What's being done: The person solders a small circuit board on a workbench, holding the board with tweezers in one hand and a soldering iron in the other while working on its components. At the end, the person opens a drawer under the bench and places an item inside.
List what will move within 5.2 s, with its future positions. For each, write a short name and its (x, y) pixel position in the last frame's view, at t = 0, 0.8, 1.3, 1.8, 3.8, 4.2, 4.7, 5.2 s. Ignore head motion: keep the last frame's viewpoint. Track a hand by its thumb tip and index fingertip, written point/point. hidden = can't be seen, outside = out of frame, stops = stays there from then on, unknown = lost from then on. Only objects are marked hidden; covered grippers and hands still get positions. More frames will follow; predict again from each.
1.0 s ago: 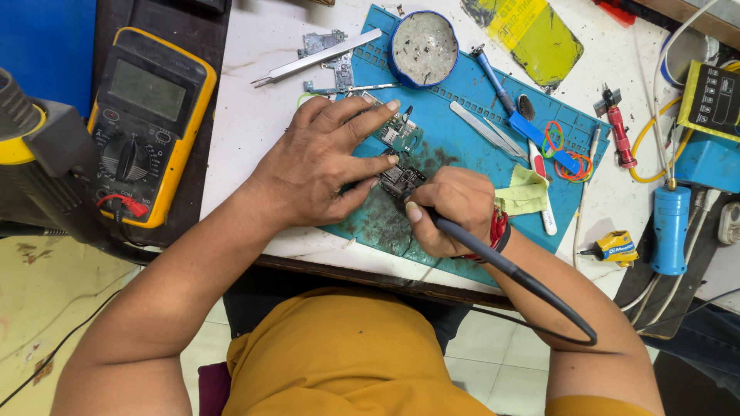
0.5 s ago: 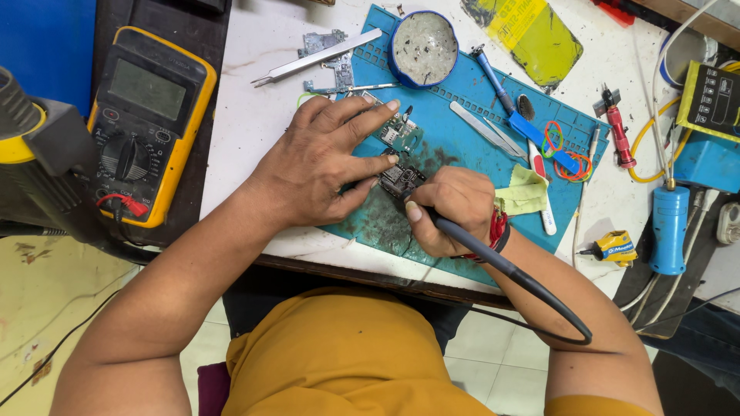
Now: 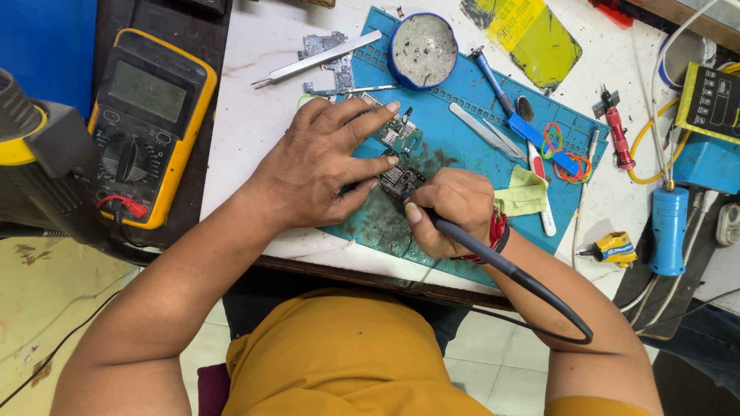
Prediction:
soldering iron with dark grey handle: (456, 232) (456, 233) (456, 234) (456, 233) hidden outside hidden hidden
left hand: (372, 187)/(387, 167) (372, 188)/(387, 168) (370, 188)/(386, 167) (371, 187)/(386, 168) (300, 234)/(285, 207) (293, 238)/(291, 217) (282, 221)/(279, 198) (265, 313)/(261, 294)

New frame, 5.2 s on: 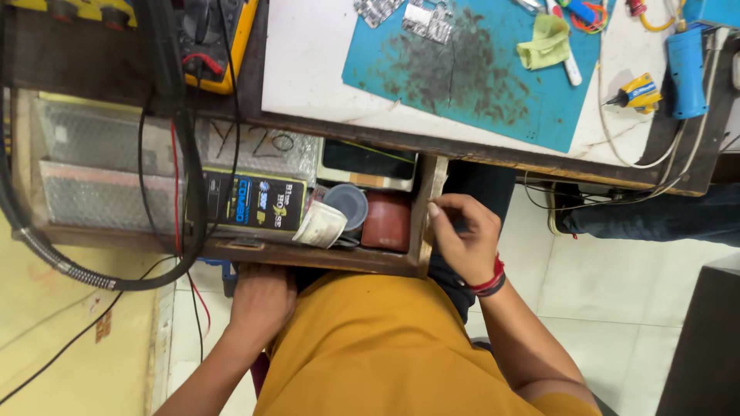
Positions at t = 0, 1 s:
left hand: (293, 281)/(287, 264) (357, 241)/(347, 213)
right hand: (436, 204)/(439, 197) (382, 202)/(389, 200)

